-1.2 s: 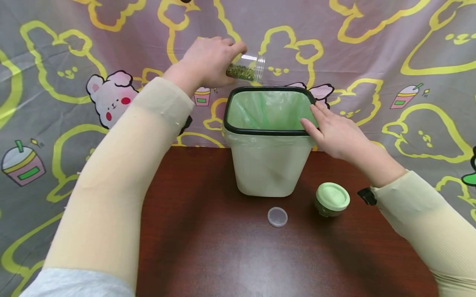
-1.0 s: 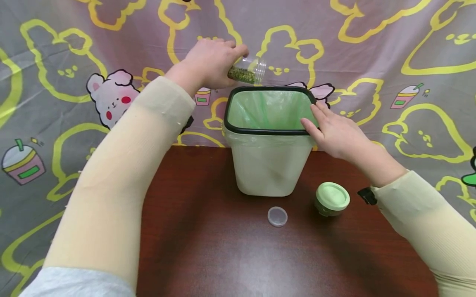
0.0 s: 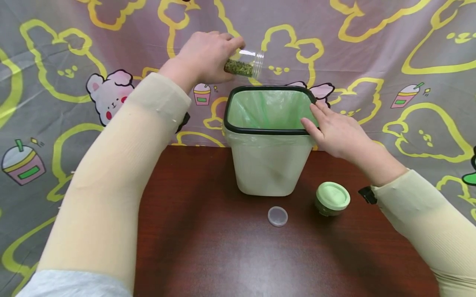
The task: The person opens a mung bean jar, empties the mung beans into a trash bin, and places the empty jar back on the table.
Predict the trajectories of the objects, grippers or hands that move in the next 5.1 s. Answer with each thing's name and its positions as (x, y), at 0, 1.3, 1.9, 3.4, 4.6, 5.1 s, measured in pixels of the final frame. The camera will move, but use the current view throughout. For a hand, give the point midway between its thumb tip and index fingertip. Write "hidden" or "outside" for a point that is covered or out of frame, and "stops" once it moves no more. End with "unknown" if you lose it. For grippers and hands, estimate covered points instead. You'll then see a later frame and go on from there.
left hand: (238, 61) (245, 67) (244, 64) stops

